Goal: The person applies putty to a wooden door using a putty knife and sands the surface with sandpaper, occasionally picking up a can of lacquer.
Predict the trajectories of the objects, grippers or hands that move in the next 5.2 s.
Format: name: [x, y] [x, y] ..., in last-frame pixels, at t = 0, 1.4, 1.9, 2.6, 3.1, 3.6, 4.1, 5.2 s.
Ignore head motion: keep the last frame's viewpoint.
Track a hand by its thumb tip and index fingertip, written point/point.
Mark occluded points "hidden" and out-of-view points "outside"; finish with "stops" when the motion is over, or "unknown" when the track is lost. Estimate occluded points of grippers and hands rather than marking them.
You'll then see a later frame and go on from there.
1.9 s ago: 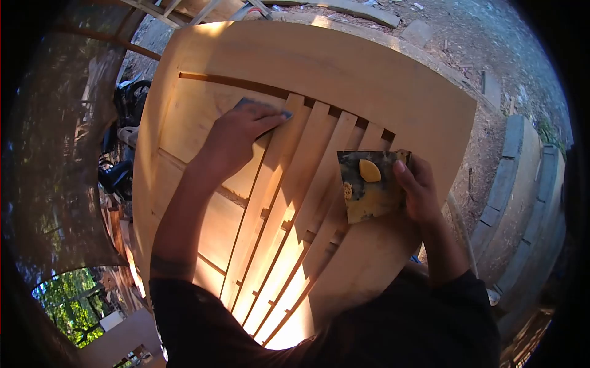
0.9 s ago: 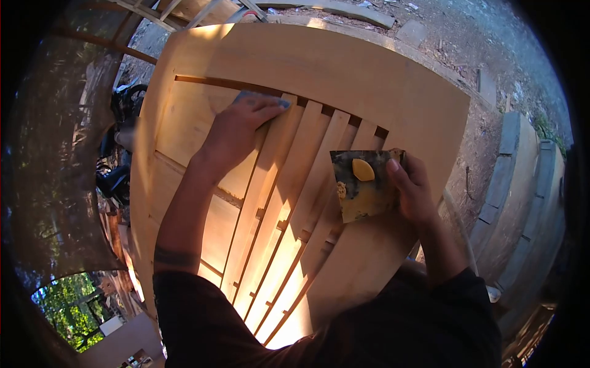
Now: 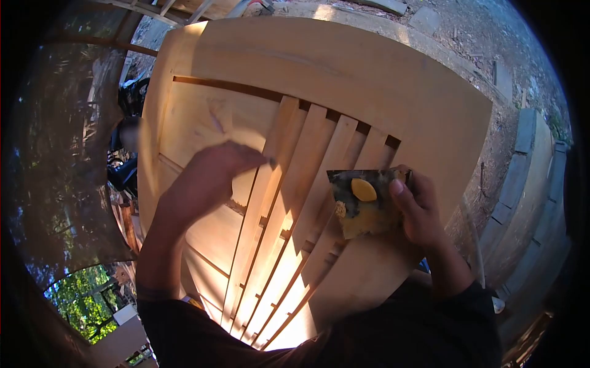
wide metal scraper with yellow putty: [365, 201] [369, 199] [376, 193] [378, 191] [366, 206] [368, 206] [339, 244] [367, 217]
blue-grey scraper blade: [247, 159] [245, 163] [228, 150] [224, 216] [274, 212] [280, 204] [290, 274] [220, 224]
left hand: [228, 160]/[266, 146] [237, 181]/[266, 168] [228, 167]/[257, 147] [223, 231]/[242, 217] [274, 235]/[308, 226] [262, 211]/[305, 197] [296, 288]/[305, 297] [219, 240]/[240, 231]
right hand: [394, 179]/[386, 189] [399, 176]/[386, 175] [404, 175]/[388, 169] [404, 169]/[391, 162] [389, 178]/[377, 175] [397, 175]/[381, 172] [378, 226]/[357, 221] [401, 207]/[391, 191]

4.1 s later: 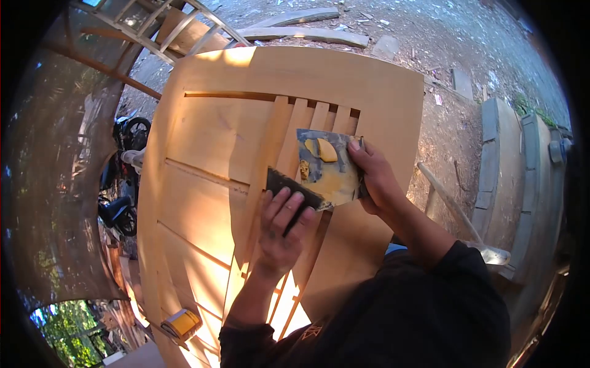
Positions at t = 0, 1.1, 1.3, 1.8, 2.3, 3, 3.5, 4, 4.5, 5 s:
wide metal scraper with yellow putty: [329, 167] [347, 161] [347, 159] [349, 160] [346, 160] [340, 173] [355, 222] [357, 267] [405, 242] [398, 258]
blue-grey scraper blade: [295, 195] [228, 192] [240, 150] [225, 183] [223, 171] [234, 215] [299, 248] [248, 137] [233, 241] [335, 271]
left hand: [301, 218]/[311, 209] [226, 209]/[245, 196] [234, 167]/[256, 152] [219, 198]/[241, 181] [219, 185]/[239, 166] [228, 236]/[228, 199] [310, 268]/[319, 267] [232, 151]/[256, 130] [221, 251]/[243, 240] [324, 290]/[349, 282]
right hand: [352, 141]/[338, 148] [368, 142]/[359, 138] [367, 142]/[359, 138] [367, 144]/[360, 141] [366, 144]/[357, 141] [362, 151]/[352, 150] [392, 198]/[371, 196] [384, 245]/[370, 236] [429, 228]/[418, 223] [436, 241]/[416, 229]

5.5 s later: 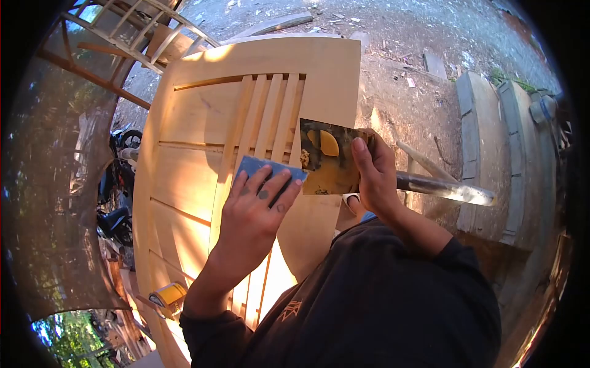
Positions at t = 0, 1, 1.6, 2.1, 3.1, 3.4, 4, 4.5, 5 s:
wide metal scraper with yellow putty: [331, 157] [308, 148] [311, 146] [308, 147] [314, 146] [311, 145] [313, 148] [311, 145] [293, 191]
blue-grey scraper blade: [269, 180] [208, 153] [210, 151] [213, 137] [199, 204] [201, 176] [191, 200] [193, 230] [231, 240]
left hand: [270, 205]/[298, 181] [201, 165]/[215, 149] [205, 164]/[222, 149] [215, 146]/[227, 131] [202, 217]/[215, 207] [200, 192]/[215, 175] [193, 214]/[206, 197] [193, 243]/[209, 227] [235, 250]/[232, 225]
right hand: [356, 142]/[347, 142] [323, 132]/[318, 127] [325, 130]/[322, 125] [322, 129]/[320, 126] [325, 131]/[323, 127] [324, 131]/[321, 125] [323, 130]/[322, 126] [324, 129]/[320, 127] [313, 166]/[301, 167]

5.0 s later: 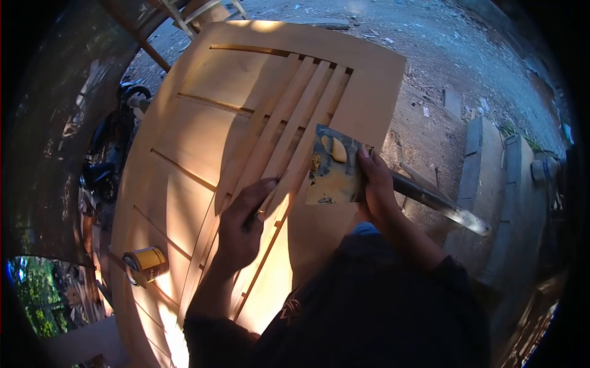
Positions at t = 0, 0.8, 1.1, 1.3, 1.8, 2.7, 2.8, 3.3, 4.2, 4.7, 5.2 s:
wide metal scraper with yellow putty: [336, 167] [337, 199] [333, 219] [335, 221] [332, 209] [318, 213] [324, 200] [325, 181] [333, 178] [331, 175] [336, 172]
blue-grey scraper blade: [261, 201] [279, 236] [279, 207] [296, 209] [293, 219] [268, 247] [246, 242] [223, 144] [220, 171] [190, 208] [185, 237]
left hand: [259, 214]/[270, 183] [275, 261]/[300, 242] [268, 236]/[299, 224] [289, 239]/[315, 226] [255, 235]/[306, 218] [262, 268]/[288, 255] [242, 257]/[265, 246] [213, 159]/[237, 149] [202, 175]/[226, 166] [182, 218]/[203, 208] [181, 244]/[199, 238]
right hand: [364, 147]/[349, 145] [366, 183]/[353, 178] [354, 190]/[340, 191] [353, 192]/[340, 193] [357, 184]/[344, 184] [344, 194]/[332, 188] [348, 183]/[338, 178] [345, 168]/[338, 164] [352, 166]/[348, 159] [351, 166]/[348, 156] [352, 163]/[350, 154]

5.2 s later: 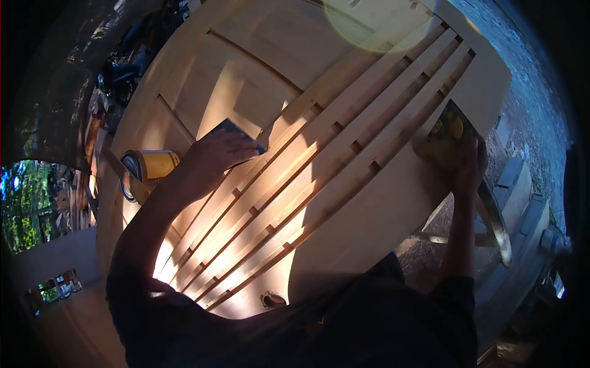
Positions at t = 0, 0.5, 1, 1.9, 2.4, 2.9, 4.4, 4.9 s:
blue-grey scraper blade: [235, 144] [299, 95] [255, 113] [214, 170] [244, 124] [261, 112] [261, 106] [241, 121]
left hand: [225, 153]/[257, 151] [279, 92]/[310, 92] [251, 134]/[286, 122] [205, 188]/[232, 182] [237, 139]/[267, 129] [244, 111]/[272, 100] [261, 100]/[267, 82] [241, 119]/[246, 101]

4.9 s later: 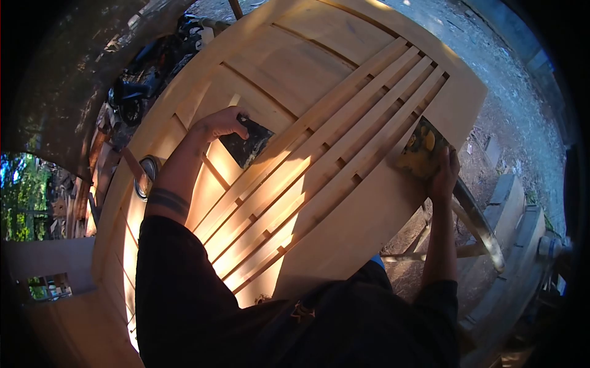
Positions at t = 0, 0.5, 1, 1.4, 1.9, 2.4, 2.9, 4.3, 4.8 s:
wide metal scraper with yellow putty: [423, 150] [424, 150] [373, 225] [352, 255] [339, 287] [349, 274] [328, 272] [449, 247] [451, 231]
blue-grey scraper blade: [246, 141] [251, 117] [330, 281] [245, 263] [280, 278] [276, 275] [317, 218] [463, 217] [463, 203]
yellow can with putty knife on its lid: [150, 177] [150, 177] [150, 177] [150, 177] [150, 177] [150, 177] [150, 177] [218, 139] [459, 55]
left hand: [247, 138]/[252, 125] [246, 115]/[252, 90] [309, 285]/[328, 289] [235, 276]/[218, 235] [276, 276]/[272, 254] [266, 270]/[268, 254] [299, 234]/[298, 222] [222, 135]/[183, 120] [469, 62]/[454, 31]
right hand: [446, 148]/[439, 141] [447, 150]/[440, 142] [407, 222]/[392, 210] [386, 244]/[369, 233] [375, 268]/[355, 262] [380, 254]/[362, 247] [358, 257]/[343, 247] [470, 247]/[462, 239] [469, 229]/[462, 224]

